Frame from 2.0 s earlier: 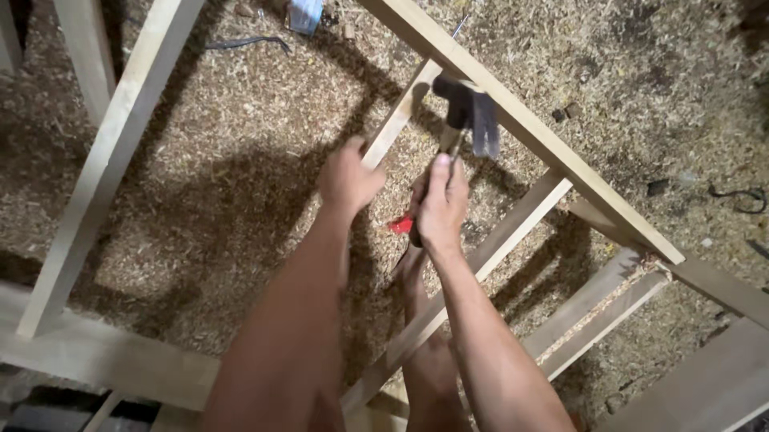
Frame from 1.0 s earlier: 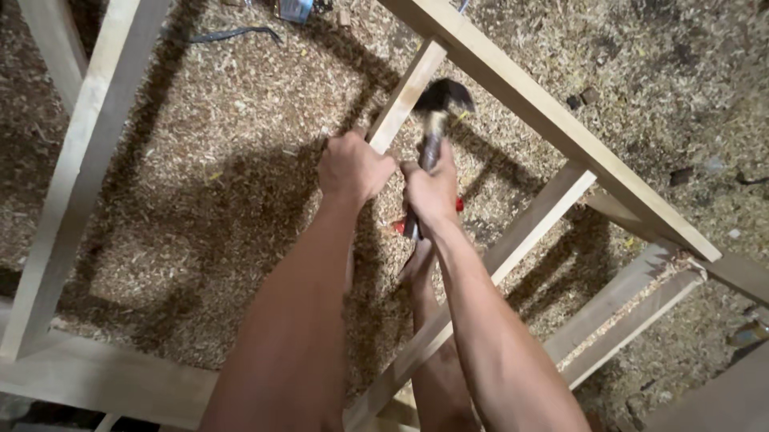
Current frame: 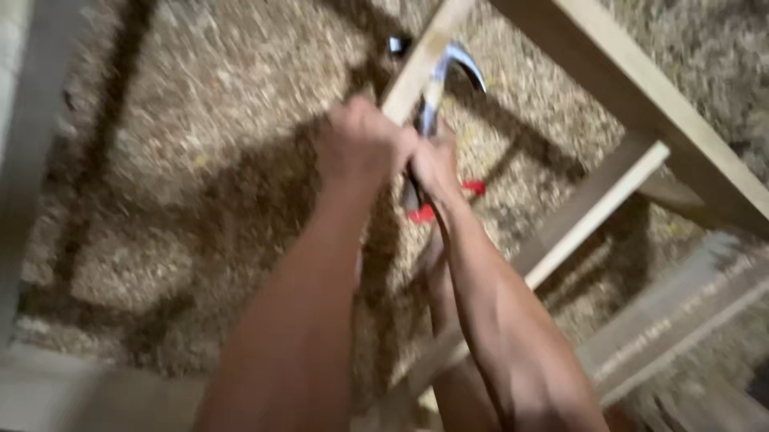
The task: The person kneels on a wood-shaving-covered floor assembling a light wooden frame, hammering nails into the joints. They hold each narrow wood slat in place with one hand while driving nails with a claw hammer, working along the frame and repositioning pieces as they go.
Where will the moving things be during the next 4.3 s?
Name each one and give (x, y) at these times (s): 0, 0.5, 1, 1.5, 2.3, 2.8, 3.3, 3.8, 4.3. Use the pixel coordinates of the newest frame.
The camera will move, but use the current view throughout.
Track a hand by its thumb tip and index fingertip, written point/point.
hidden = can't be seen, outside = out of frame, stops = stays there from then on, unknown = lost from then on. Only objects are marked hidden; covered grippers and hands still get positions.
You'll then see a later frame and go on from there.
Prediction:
claw hammer: (430, 106) (467, 146) (525, 111) (558, 32) outside outside (339, 33) (377, 61) (447, 127)
narrow wooden slat: (395, 108) (385, 124) (371, 135) (405, 83) (413, 91) (413, 84) (406, 86) (419, 69) (401, 97)
left hand: (403, 126)/(373, 116) (404, 130)/(374, 129) (382, 141)/(358, 128) (418, 97)/(398, 91) (434, 98)/(399, 101) (427, 95)/(401, 94) (396, 126)/(379, 124) (401, 117)/(381, 104) (405, 121)/(385, 120)
right hand: (403, 119)/(407, 116) (444, 169)/(444, 168) (492, 151)/(510, 161) (560, 37)/(547, 52) outside outside (377, 93)/(360, 40) (379, 119)/(401, 63) (463, 128)/(431, 147)

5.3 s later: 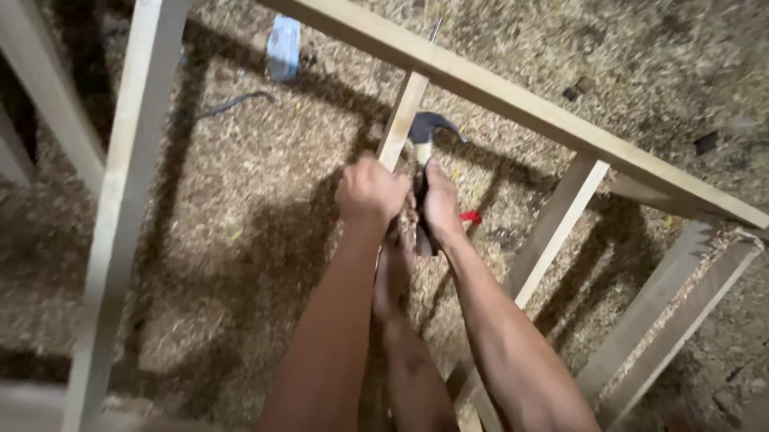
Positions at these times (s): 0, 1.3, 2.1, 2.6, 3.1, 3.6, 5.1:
claw hammer: (423, 162) outside (526, 15) (476, 206) (418, 168) (423, 162) (438, 195)
narrow wooden slat: (388, 158) (401, 149) (403, 142) (381, 185) (383, 173) (382, 175) (371, 167)
left hand: (398, 175)/(378, 172) (424, 153)/(391, 161) (427, 145)/(400, 161) (392, 196)/(366, 198) (400, 196)/(371, 194) (388, 192)/(372, 191) (383, 182)/(361, 183)
right hand: (436, 161)/(416, 181) outside (528, 21)/(511, 3) (476, 211)/(464, 219) (432, 163)/(414, 177) (431, 153)/(418, 168) (443, 195)/(427, 206)

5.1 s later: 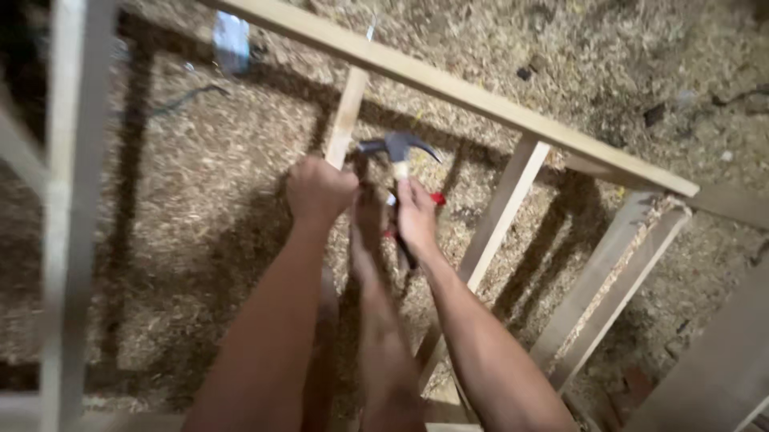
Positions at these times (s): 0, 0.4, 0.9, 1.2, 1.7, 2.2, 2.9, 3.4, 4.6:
claw hammer: (401, 180) (368, 150) (378, 143) (384, 152) (456, 156) outside (467, 10) outside outside
narrow wooden slat: (334, 156) (343, 146) (350, 144) (348, 148) (341, 169) (371, 133) (376, 127) (374, 127) (372, 132)
left hand: (347, 170)/(325, 172) (354, 168)/(337, 167) (360, 168)/(349, 169) (365, 166)/(337, 163) (352, 173)/(332, 166) (383, 137)/(360, 144) (385, 138)/(361, 141) (384, 134)/(363, 134) (384, 137)/(363, 145)
right hand: (406, 180)/(391, 191) (383, 137)/(359, 166) (391, 128)/(368, 155) (398, 141)/(380, 172) (453, 160)/(458, 137) outside outside/(482, 18) outside outside

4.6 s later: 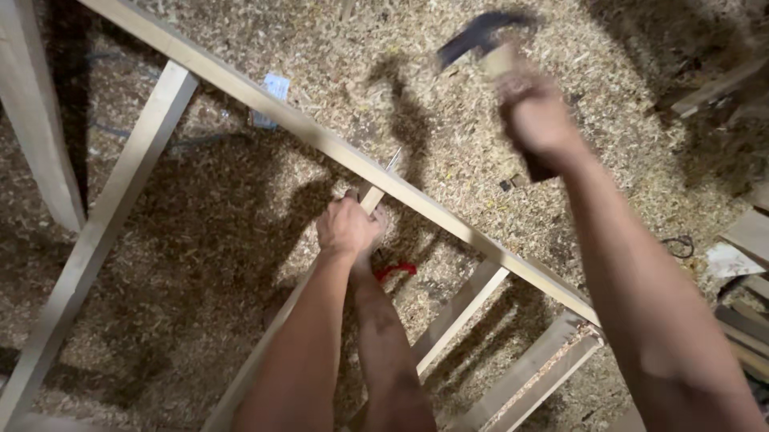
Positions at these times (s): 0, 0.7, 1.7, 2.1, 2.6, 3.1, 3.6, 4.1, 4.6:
claw hammer: (505, 70) (460, 130) (378, 216) (398, 224) (477, 179) (530, 65) (604, 45) (449, 158) (448, 141)
narrow wooden slat: (369, 203) (371, 198) (346, 217) (347, 217) (337, 232) (367, 202) stops
left hand: (379, 211)/(358, 209) (379, 208)/(359, 204) (352, 236)/(338, 226) (349, 238)/(335, 229) (345, 244)/(328, 230) (370, 219)/(358, 216) stops
right hand: (511, 86)/(502, 75) (468, 138)/(453, 131) (386, 213)/(374, 226) (398, 227)/(389, 236) (467, 188)/(466, 172) (519, 99)/(510, 107) (561, 67)/(548, 61) (519, 117)/(500, 110) (480, 150)/(466, 156)

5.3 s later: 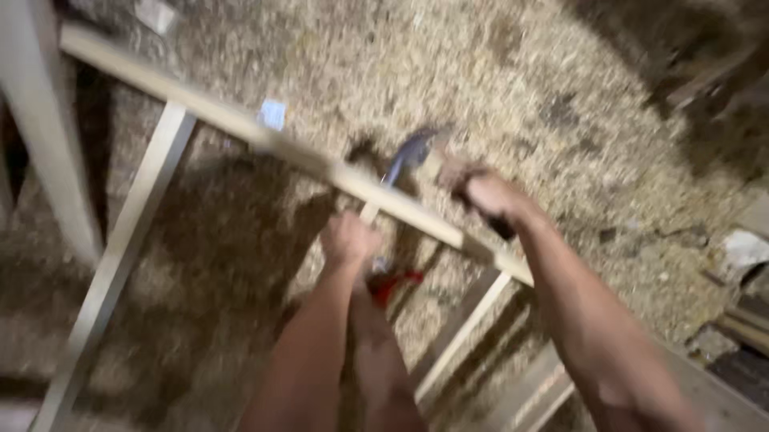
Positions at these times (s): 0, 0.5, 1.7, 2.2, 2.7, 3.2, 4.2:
claw hammer: (445, 168) (576, 50) (574, 49) (496, 99) (439, 155) (523, 79) (468, 144)
right hand: (462, 163)/(453, 153) (556, 61)/(532, 81) (518, 80)/(507, 100) (488, 107)/(483, 92) (455, 154)/(445, 148) (504, 98)/(493, 116) (468, 127)/(473, 112)

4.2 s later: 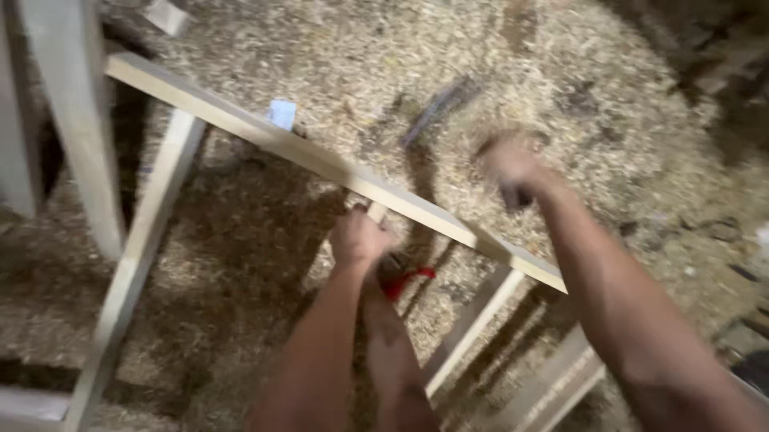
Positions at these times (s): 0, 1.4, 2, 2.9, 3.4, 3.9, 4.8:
claw hammer: (481, 138) (490, 132) (447, 168) (386, 158) (354, 194) (261, 338) (274, 400)
narrow wooden slat: (375, 214) (377, 215) (382, 214) (324, 324) (296, 357) stops
left hand: (386, 222)/(368, 227) (386, 221)/(370, 222) (390, 237)/(375, 232) (377, 273)/(365, 264) (354, 272)/(326, 256) (282, 364)/(301, 394) (290, 337)/(302, 332)
right hand: (481, 120)/(486, 105) (475, 161)/(458, 137) (448, 175)/(450, 155) (412, 167)/(387, 136) (362, 209)/(350, 178) (275, 347)/(274, 337) (287, 384)/(274, 401)

